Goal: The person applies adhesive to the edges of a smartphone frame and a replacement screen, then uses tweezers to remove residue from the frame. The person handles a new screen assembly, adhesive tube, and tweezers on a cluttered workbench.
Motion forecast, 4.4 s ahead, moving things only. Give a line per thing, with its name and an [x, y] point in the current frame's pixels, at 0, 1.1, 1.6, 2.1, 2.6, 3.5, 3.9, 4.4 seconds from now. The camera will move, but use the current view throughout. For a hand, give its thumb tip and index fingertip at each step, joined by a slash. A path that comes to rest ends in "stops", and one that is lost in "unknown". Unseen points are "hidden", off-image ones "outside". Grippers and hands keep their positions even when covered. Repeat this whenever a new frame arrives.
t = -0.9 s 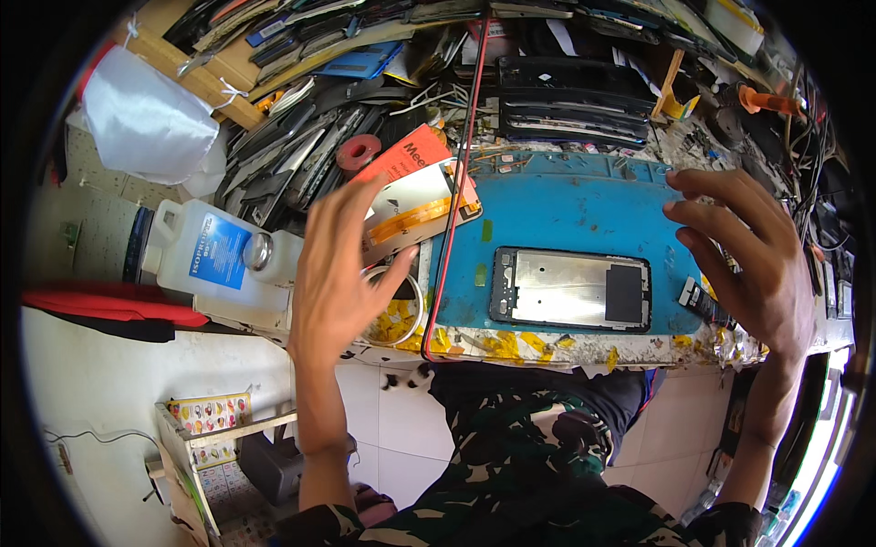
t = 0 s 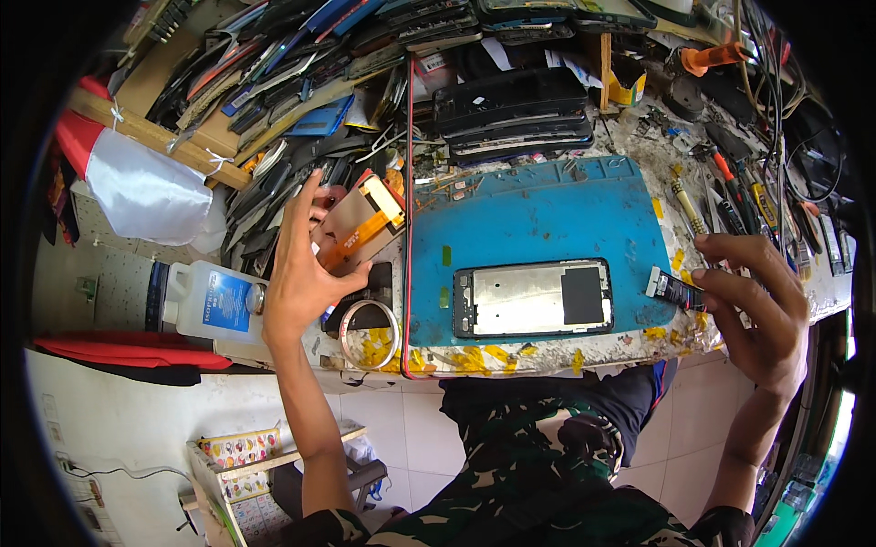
replacement phone screen with orange flex cable: [359, 224] [309, 302] [335, 287] [286, 323] [227, 378] [516, 409] [730, 343] [795, 336]
left hand: [362, 265]/[316, 170] [341, 315]/[164, 276] [378, 328]/[199, 265] [329, 335]/[162, 277] [222, 430]/[158, 352] [531, 483]/[455, 300] [497, 405]/[420, 240] [478, 358]/[444, 238]
right hand: [705, 297]/[708, 276] [277, 224]/[270, 199] [282, 203]/[271, 190] [467, 180]/[489, 155] [694, 348]/[702, 336] [528, 470]/[582, 330] [645, 428]/[754, 262] [708, 420]/[772, 256]

